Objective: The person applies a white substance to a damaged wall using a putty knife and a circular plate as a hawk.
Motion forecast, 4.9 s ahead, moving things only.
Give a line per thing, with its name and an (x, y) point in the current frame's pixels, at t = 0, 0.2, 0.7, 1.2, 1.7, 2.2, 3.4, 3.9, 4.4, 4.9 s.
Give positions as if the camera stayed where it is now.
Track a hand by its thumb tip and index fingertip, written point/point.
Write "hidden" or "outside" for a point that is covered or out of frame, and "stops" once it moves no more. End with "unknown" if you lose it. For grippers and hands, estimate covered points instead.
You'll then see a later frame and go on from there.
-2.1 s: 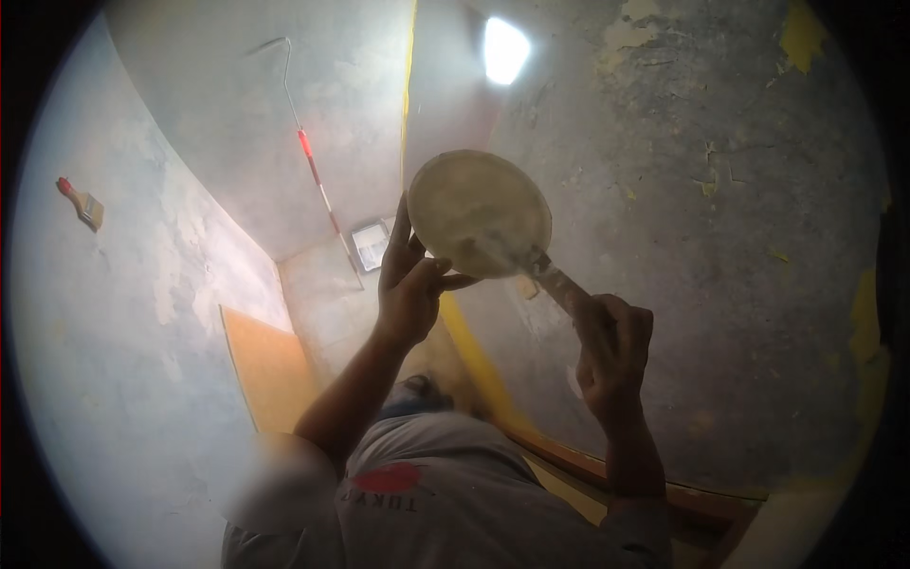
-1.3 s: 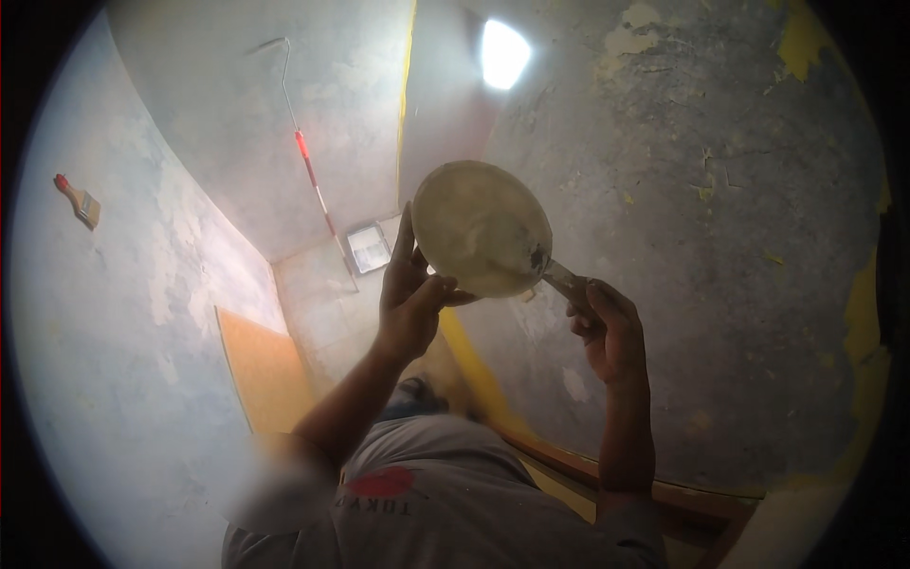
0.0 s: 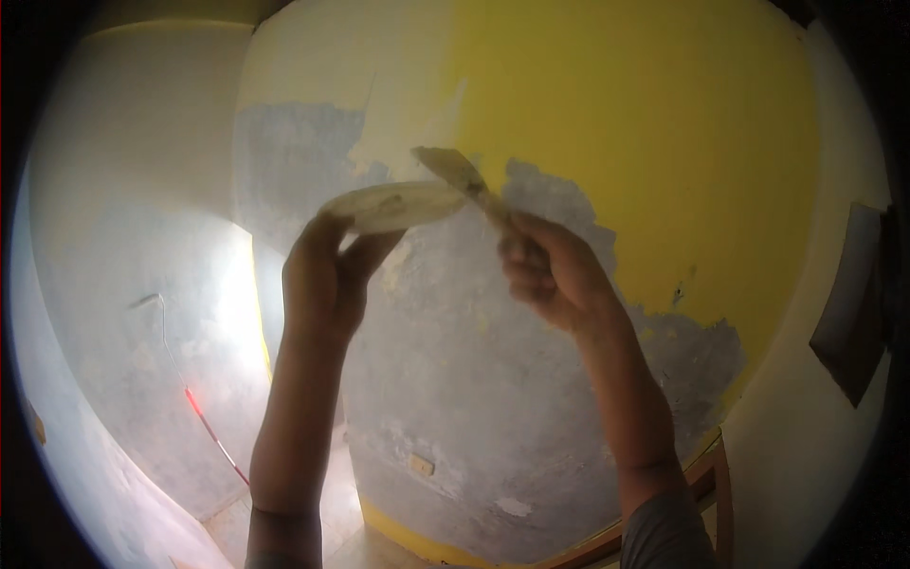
round white plate: (394, 206) (408, 146) (417, 88) (363, 159) (280, 235) (352, 238) (378, 330) (356, 339) (338, 366) (333, 384)
putty knife: (478, 192) (504, 109) (531, 38) (497, 45) (469, 79) (478, 65) (450, 352) (474, 378) (434, 382) (429, 390)
left hand: (341, 217)/(362, 205) (348, 142)/(365, 143) (373, 80)/(378, 72) (315, 163)/(322, 156) (236, 249)/(254, 234) (304, 253)/(328, 235) (342, 349)/(344, 319) (324, 363)/(321, 331) (300, 392)/(297, 358) (291, 411)/(292, 376)
right hand: (520, 213)/(512, 225) (543, 127)/(535, 138) (545, 45)/(541, 59) (529, 73)/(515, 51) (504, 108)/(495, 86) (482, 101)/(487, 85) (485, 384)/(466, 354) (511, 398)/(491, 372) (470, 400)/(446, 378) (457, 387)/(442, 391)

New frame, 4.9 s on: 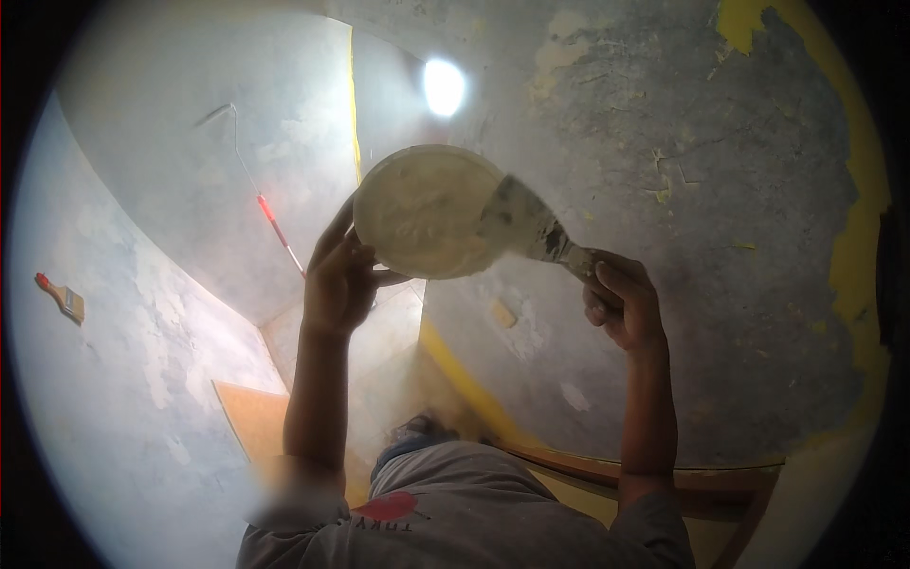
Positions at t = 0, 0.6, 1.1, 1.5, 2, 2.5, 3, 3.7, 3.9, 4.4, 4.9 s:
round white plate: (432, 211) (400, 234) (386, 232) (397, 241) (431, 238) (538, 33) hidden hidden hidden hidden hidden
putty knife: (562, 249) (571, 230) (512, 240) (519, 271) (519, 264) (674, 87) hidden hidden hidden hidden hidden
left hand: (362, 245)/(375, 192) (330, 270)/(341, 215) (353, 284)/(333, 225) (363, 290)/(345, 225) (407, 289)/(376, 228) (445, 44)/(478, 13) unknown
right hand: (601, 261)/(576, 255) (611, 241)/(592, 231) (549, 243)/(538, 239) (560, 263)/(544, 266) (558, 282)/(537, 272) (726, 159)/(687, 127) unknown

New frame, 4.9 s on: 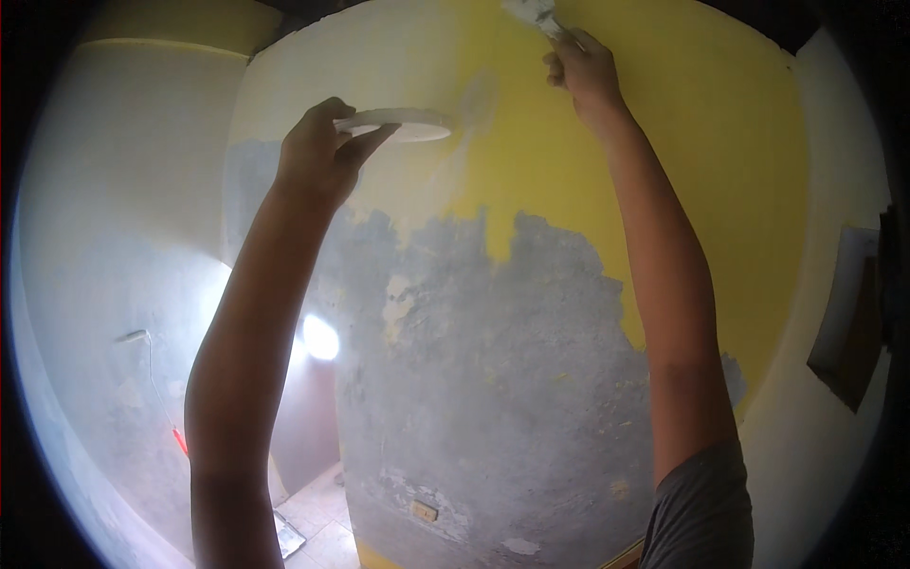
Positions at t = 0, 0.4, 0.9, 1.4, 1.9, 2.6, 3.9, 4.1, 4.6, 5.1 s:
round white plate: (394, 125) (369, 177) (355, 223) (365, 248) (348, 408) (371, 400) (306, 332) (303, 344) (334, 359) (347, 369)
putty knife: (547, 21) (534, 18) (526, 75) (508, 181) (436, 408) (444, 394) outside outside outside outside
left hand: (363, 133)/(359, 116) (333, 190)/(328, 184) (308, 220)/(322, 221) (328, 263)/(335, 240) (333, 452)/(298, 399) (359, 437)/(327, 391) (273, 369)/(270, 332) (278, 384)/(261, 346) (310, 392)/(296, 357) (328, 404)/(307, 365)
right hand: (556, 35)/(552, 31) (562, 46)/(541, 21) (572, 101)/(532, 79) (554, 191)/(541, 202) (480, 402)/(464, 407) (480, 411)/(457, 399) outside (555, 1)/outside (539, 4)/outside (545, 18)/(536, 7)

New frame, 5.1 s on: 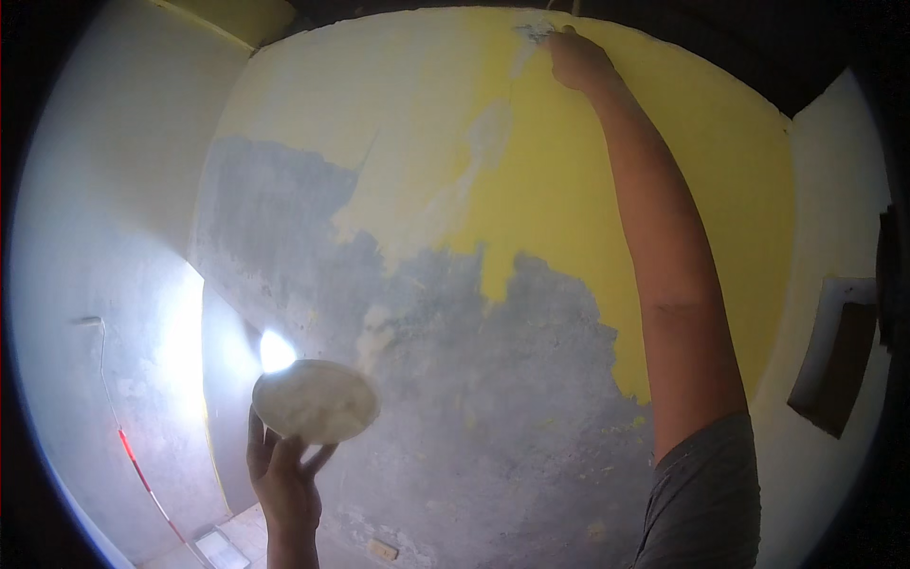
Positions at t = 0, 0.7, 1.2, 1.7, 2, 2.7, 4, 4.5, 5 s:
round white plate: (316, 401) (337, 404) (311, 429) (315, 474) (329, 477) (377, 395) (377, 443) (354, 471) (322, 463)
putty knife: (543, 34) (548, 130) (449, 439) (398, 505) (391, 508) (453, 399) (460, 440) (425, 468) (397, 447)
left hand: (294, 439)/(270, 391) (300, 436)/(289, 393) (293, 482)/(257, 415) (311, 521)/(257, 467) (326, 523)/(275, 472) (362, 425)/(338, 380) (326, 448)/(350, 413) (297, 479)/(326, 445) (266, 470)/(295, 437)
right hand: (561, 59)/(553, 46) (560, 162)/(552, 149) (508, 430)/(472, 424) (443, 500)/(420, 502) (433, 510)/(411, 508) (486, 428)/(463, 402) (469, 477)/(464, 454) (441, 495)/(431, 476) (419, 476)/(406, 453)

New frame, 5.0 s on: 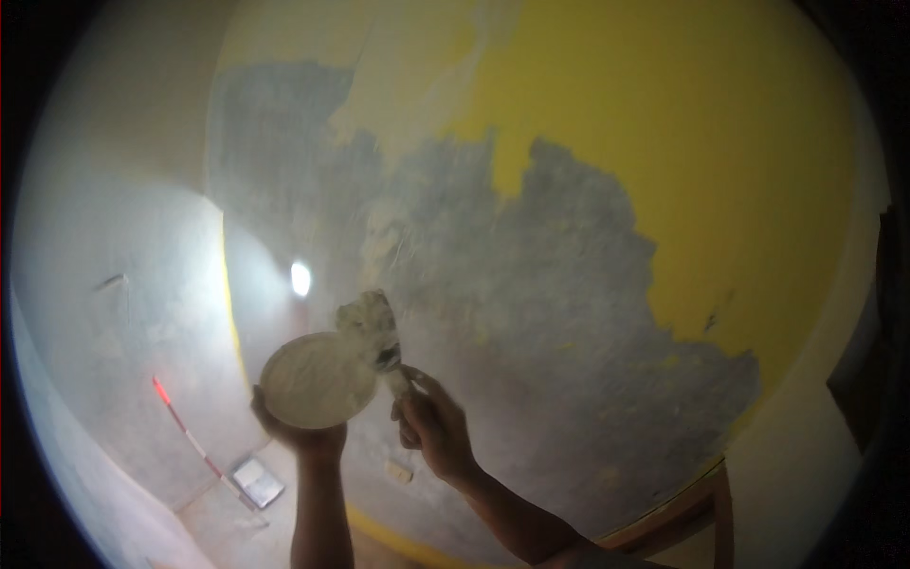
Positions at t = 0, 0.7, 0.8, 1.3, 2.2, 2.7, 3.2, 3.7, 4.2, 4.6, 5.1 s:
round white plate: (317, 380) (317, 150) (320, 137) (269, 205) (272, 279) (282, 278) (291, 323) (272, 337) (287, 338) (266, 338) (250, 341)
putty knife: (388, 361) outside outside outside outside outside outside outside outside outside outside
left hand: (260, 390)/(290, 353) (219, 142)/(280, 118) (220, 128)/(285, 108) (175, 197)/(233, 160) (241, 271)/(237, 254) (231, 269)/(245, 249) (222, 324)/(251, 292) (209, 338)/(237, 304) (236, 335)/(254, 309) (218, 337)/(226, 313) (180, 347)/(211, 311)
right hand: (409, 396)/(401, 368) outside outside outside outside outside outside outside outside outside (523, 23)/(526, 18)

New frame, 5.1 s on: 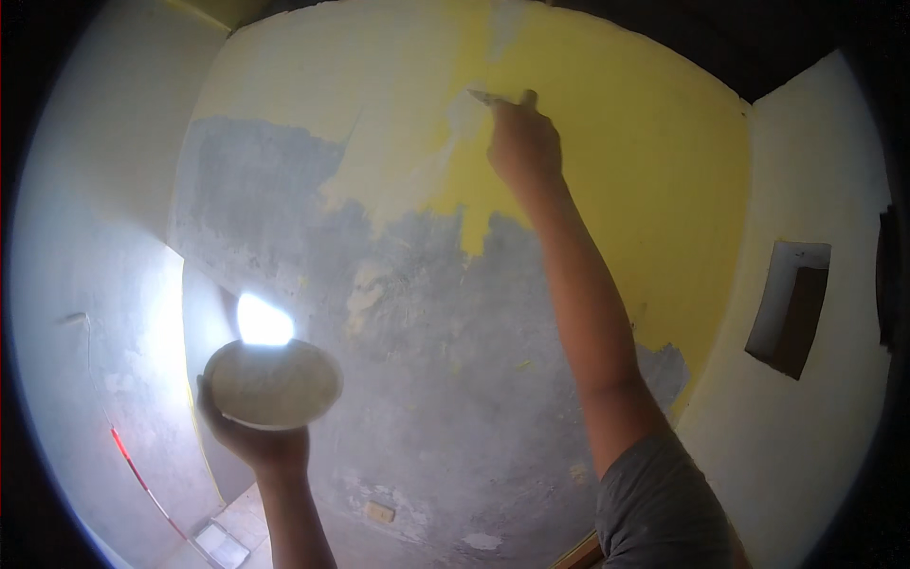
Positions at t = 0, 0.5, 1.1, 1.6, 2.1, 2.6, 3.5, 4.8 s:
round white plate: (272, 383) (320, 382) (329, 402) (316, 406) (309, 416) (284, 406) (338, 455) (358, 456)
putty knife: (493, 100) (392, 366) (421, 439) (437, 424) (412, 459) (513, 315) hidden (481, 72)
left hand: (200, 387)/(227, 355) (241, 381)/(284, 341) (267, 400)/(297, 368) (261, 407)/(289, 376) (248, 418)/(275, 388) (222, 419)/(243, 381) (291, 468)/(307, 433) (308, 468)/(328, 431)
right hand: (497, 127)/(498, 123) (435, 396)/(410, 365) (464, 456)/(435, 436) (458, 445)/(442, 426) (441, 462)/(420, 457) (535, 355)/(536, 327) outside (483, 95)/(483, 91)

